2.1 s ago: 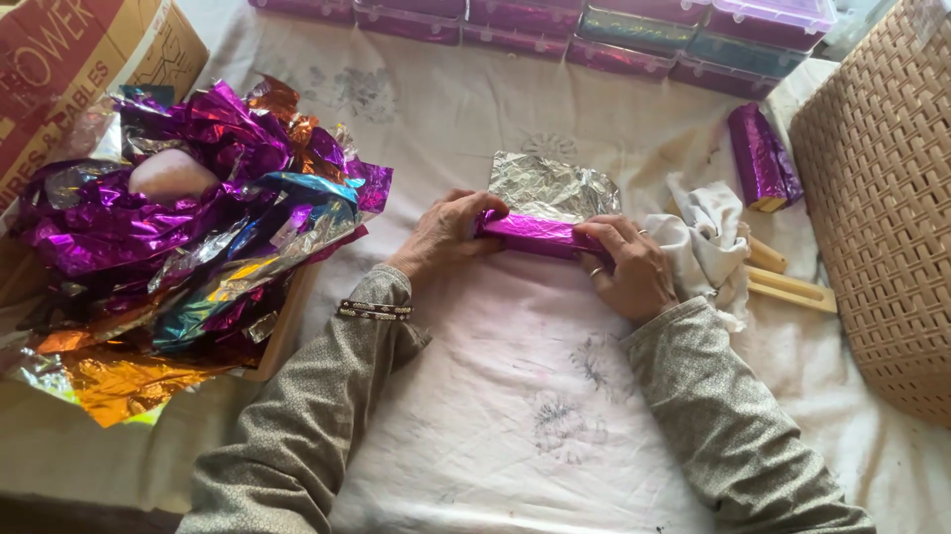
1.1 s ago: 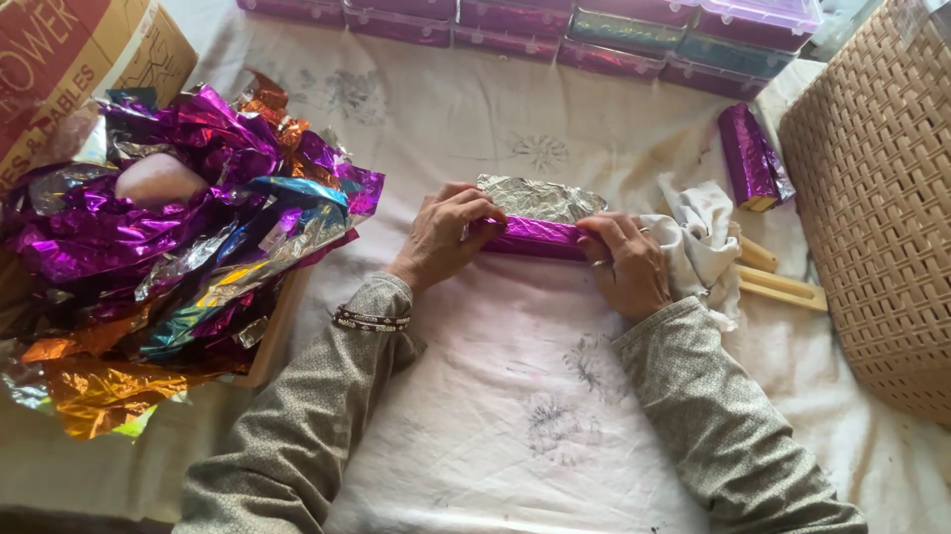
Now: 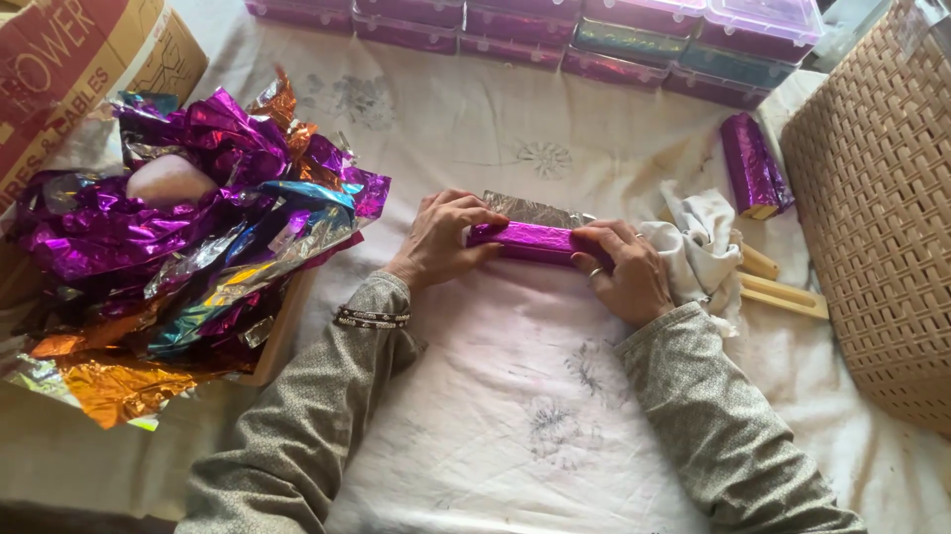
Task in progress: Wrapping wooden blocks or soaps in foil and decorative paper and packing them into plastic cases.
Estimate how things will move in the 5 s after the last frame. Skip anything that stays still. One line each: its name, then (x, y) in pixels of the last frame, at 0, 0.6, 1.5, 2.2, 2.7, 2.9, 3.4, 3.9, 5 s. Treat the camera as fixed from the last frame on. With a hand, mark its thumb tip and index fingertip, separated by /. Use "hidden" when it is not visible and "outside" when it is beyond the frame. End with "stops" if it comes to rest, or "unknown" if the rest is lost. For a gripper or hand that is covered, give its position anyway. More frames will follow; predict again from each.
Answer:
purple foil-wrapped block: (532, 242) (535, 246) (534, 244) (536, 245) (537, 240) (536, 238) (541, 232) (536, 228) (754, 125)
left hand: (497, 248)/(502, 221) (501, 236)/(500, 223) (499, 237)/(500, 222) (498, 224)/(500, 212) (493, 248)/(502, 217) (489, 241)/(503, 213) (496, 223)/(503, 204) (494, 238)/(497, 202) (489, 235)/(494, 204)
right hand: (578, 259)/(578, 232) (592, 239)/(587, 229) (584, 248)/(583, 227) (594, 235)/(587, 222) (574, 269)/(582, 230) (581, 263)/(580, 226) (589, 244)/(586, 215) (585, 251)/(587, 214) (771, 173)/(796, 157)

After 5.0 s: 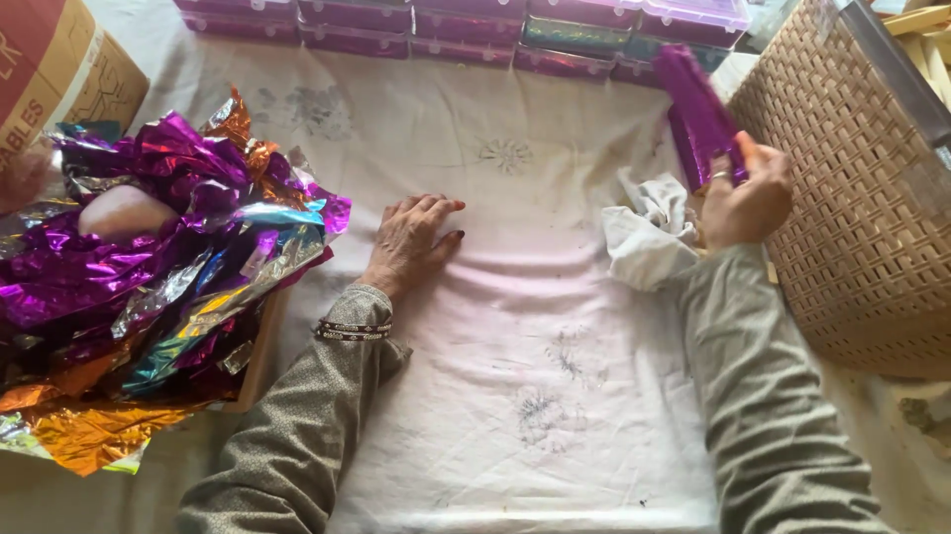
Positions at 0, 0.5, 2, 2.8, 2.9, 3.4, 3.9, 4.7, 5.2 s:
purple foil-wrapped block: (701, 111) (712, 141) (719, 147) stops
white wiping cloth: (649, 230) (649, 230) (744, 369) (773, 368) (773, 368) (773, 368) (773, 368) (773, 368) (698, 346)
slotted wooden block: (729, 273) (729, 273) (729, 273) (729, 273) (729, 273) (535, 250) (510, 261) (497, 212) (496, 216)
slotted wooden block: (694, 242) (694, 242) (694, 242) (694, 242) (637, 210) (599, 203) (471, 257) (465, 230) (456, 234)
left hand: (457, 235)/(460, 205) (457, 238)/(459, 215) (455, 239)/(456, 219) (469, 227)/(461, 200) (479, 239)/(469, 198) (492, 263)/(493, 227) (506, 271)/(510, 236) (480, 239)/(468, 206) (482, 240)/(469, 207)
right hand: (722, 156)/(743, 139) (714, 179)/(739, 161) (773, 359)/(772, 328) (606, 225)/(605, 192) (633, 215)/(635, 188) (630, 218)/(635, 193) (537, 264)/(524, 234) (664, 312)/(682, 269) (721, 328)/(734, 312)

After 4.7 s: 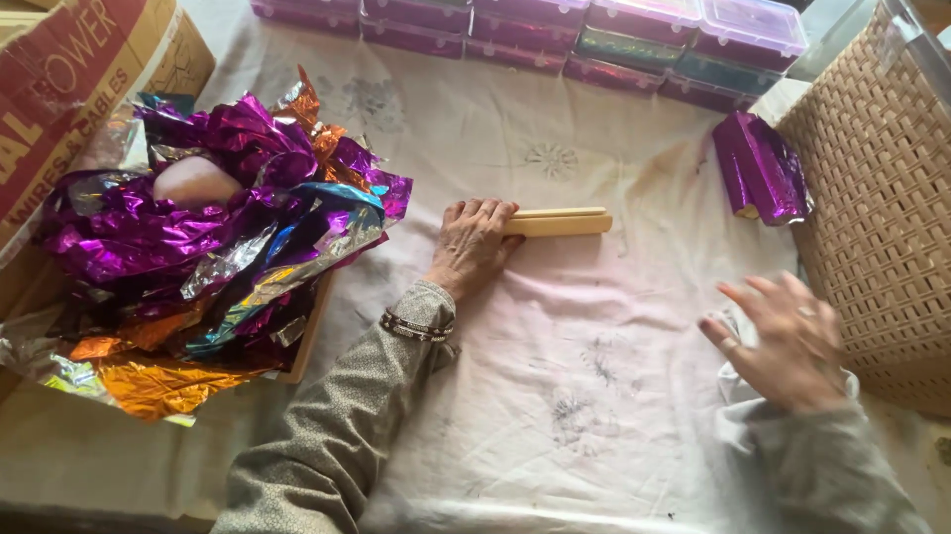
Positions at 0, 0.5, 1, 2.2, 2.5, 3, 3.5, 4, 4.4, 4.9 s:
white wiping cloth: (743, 378) (747, 363) (572, 221) (621, 198) (542, 192) (611, 202) (558, 168) (630, 190) (539, 205) (622, 193)
slotted wooden block: (553, 214) (554, 217) hidden (554, 237) hidden hidden hidden (567, 209) (557, 212) (546, 216)
slotted wooden block: (553, 225) (552, 229) hidden (559, 226) (536, 242) (559, 237) (537, 234) (561, 225) (524, 238) (525, 197)
left hand: (521, 240)/(512, 207) (523, 241)/(513, 208) (511, 245)/(508, 217) (531, 256)/(516, 225) (535, 264)/(529, 233) (536, 261)/(521, 231) (528, 253)/(520, 217) (523, 247)/(517, 215) (520, 253)/(515, 215) (509, 225)/(480, 207)
right hand: (702, 327)/(722, 286) (757, 348)/(771, 333) (509, 235)/(515, 202) (613, 206)/(620, 196) (563, 223)/(569, 198) (603, 206)/(618, 208) (578, 209)/(576, 180) (620, 206)/(631, 199) (551, 246)/(549, 222) (627, 198)/(642, 193)

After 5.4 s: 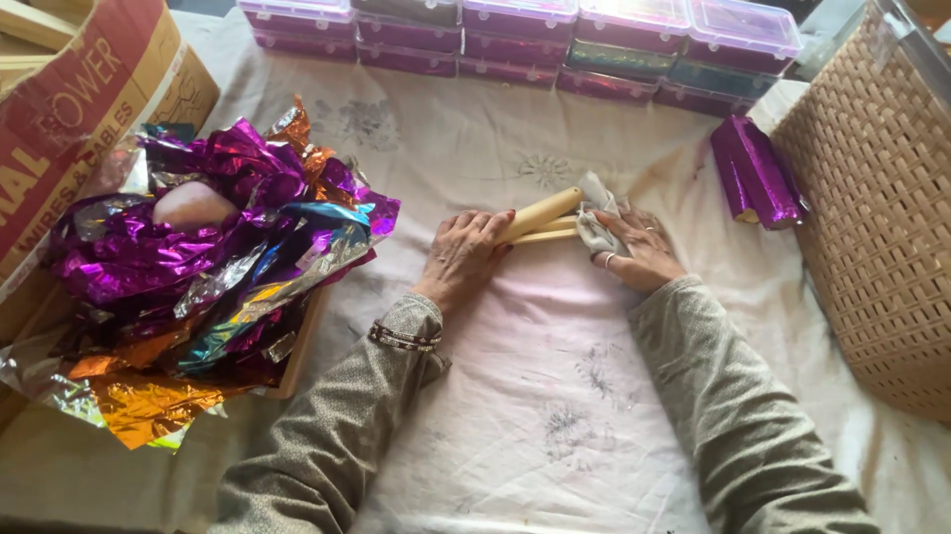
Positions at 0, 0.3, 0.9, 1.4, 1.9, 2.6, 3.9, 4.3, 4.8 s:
white wiping cloth: (600, 217) (605, 214) (518, 239) (624, 203) (578, 218) (570, 222) (618, 197) (632, 185) (544, 227)
slotted wooden block: (544, 233) (554, 236) (592, 237) (559, 235) (543, 244) (538, 254) (515, 204) (502, 208) (502, 208)
slotted wooden block: (535, 215) (545, 223) (586, 225) (561, 247) (549, 259) (580, 288) (580, 288) (576, 283) (541, 262)
left hand: (510, 245)/(509, 211) (519, 250)/(517, 218) (524, 272)/(516, 224) (528, 259)/(521, 240) (528, 254)/(519, 249) (516, 242)/(511, 256) (545, 275)/(526, 241) (544, 291)/(540, 275) (529, 267)/(518, 240)
right hand: (596, 261)/(594, 207) (595, 244)/(599, 219) (545, 267)/(539, 235) (620, 227)/(625, 205) (581, 244)/(588, 217) (576, 249)/(583, 230) (625, 217)/(645, 207) (626, 207)/(640, 205) (550, 252)/(564, 240)

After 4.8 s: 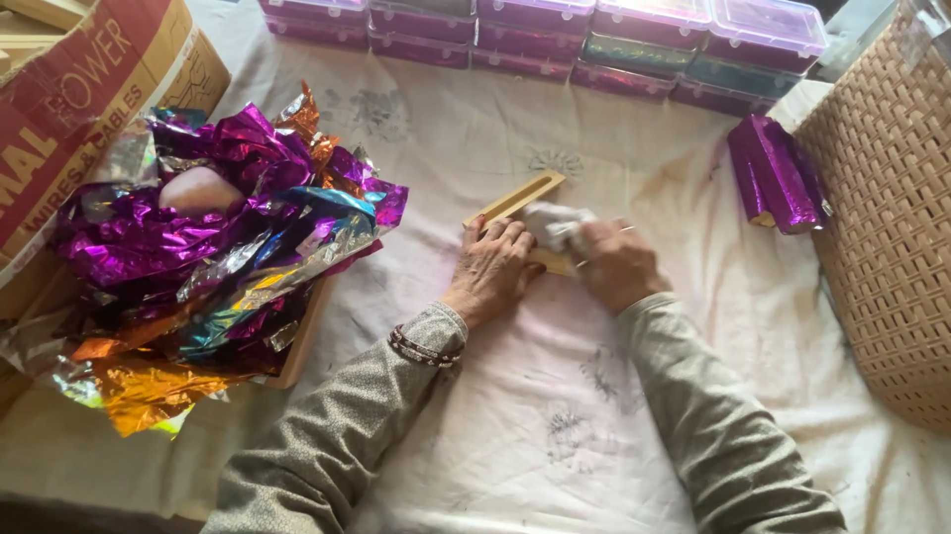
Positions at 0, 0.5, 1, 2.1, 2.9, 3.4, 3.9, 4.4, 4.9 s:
white wiping cloth: (556, 225) (564, 200) (655, 199) (543, 232) (663, 195) (663, 211) stops
slotted wooden block: (516, 200) (516, 200) (516, 200) (516, 200) (530, 196) (554, 241) (549, 236) (547, 233) (554, 238)
slotted wooden block: (551, 261) (544, 254) (576, 251) hidden (547, 222) (555, 262) (549, 249) stops
left hand: (539, 266)/(529, 238) (531, 255)/(533, 239) (539, 264)/(533, 256) (542, 269)/(531, 246) (526, 247)/(510, 225) (542, 278)/(534, 251) (517, 226)/(506, 233) (540, 259)/(514, 227) (536, 256)/(534, 227)
right hand: (562, 251)/(575, 240) (579, 236)/(600, 229) (640, 218)/(657, 211) (564, 252)/(573, 235) (644, 212)/(676, 180) (562, 272)/(575, 232) (579, 257)/(584, 241) (575, 253)/(582, 212) (571, 255)/(580, 221)

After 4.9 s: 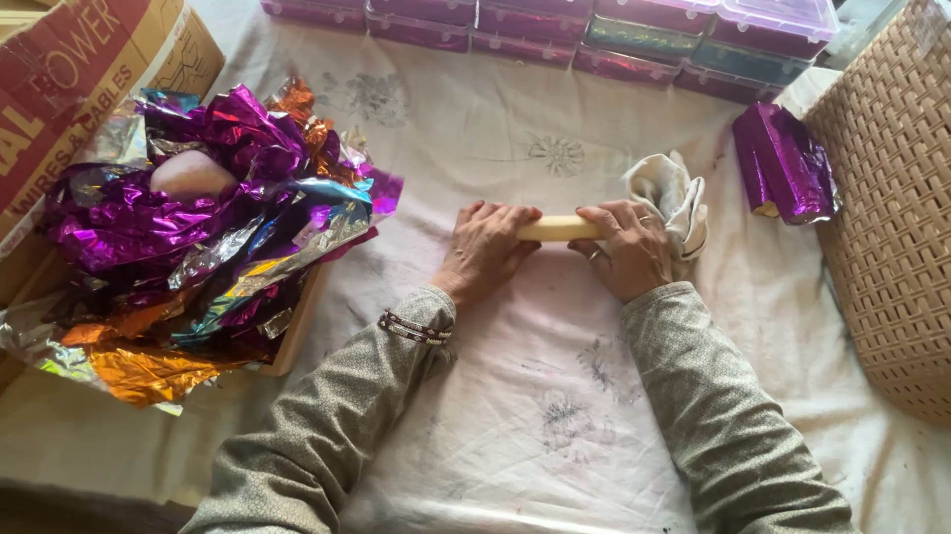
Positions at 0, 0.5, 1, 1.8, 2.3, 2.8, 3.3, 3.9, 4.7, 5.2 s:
white wiping cloth: (670, 200) (696, 205) (702, 216) stops
slotted wooden block: (557, 227) (567, 226) (557, 221) (563, 214) (563, 214) (560, 212) (559, 217) (548, 234) (553, 231) (540, 241)
slotted wooden block: (557, 237) (566, 237) (557, 232) (581, 246) (596, 256) (542, 227) (544, 239) (547, 247) (550, 255) (540, 253)
left hand: (538, 245)/(537, 216) (534, 241)/(534, 211) (532, 237)/(539, 204) (552, 240)/(548, 206) (566, 268)/(562, 244) (547, 238)/(535, 211) (535, 246)/(538, 209) (534, 252)/(546, 208) (543, 247)/(538, 205) (513, 200)/(530, 194)
right hand: (574, 245)/(583, 210) (611, 210)/(624, 190) (572, 242)/(574, 208) (526, 279)/(519, 255) (527, 290)/(517, 268) (547, 256)/(554, 233) (552, 261)/(555, 224) (560, 257)/(563, 226) (553, 248)/(577, 215) (547, 261)/(552, 222)

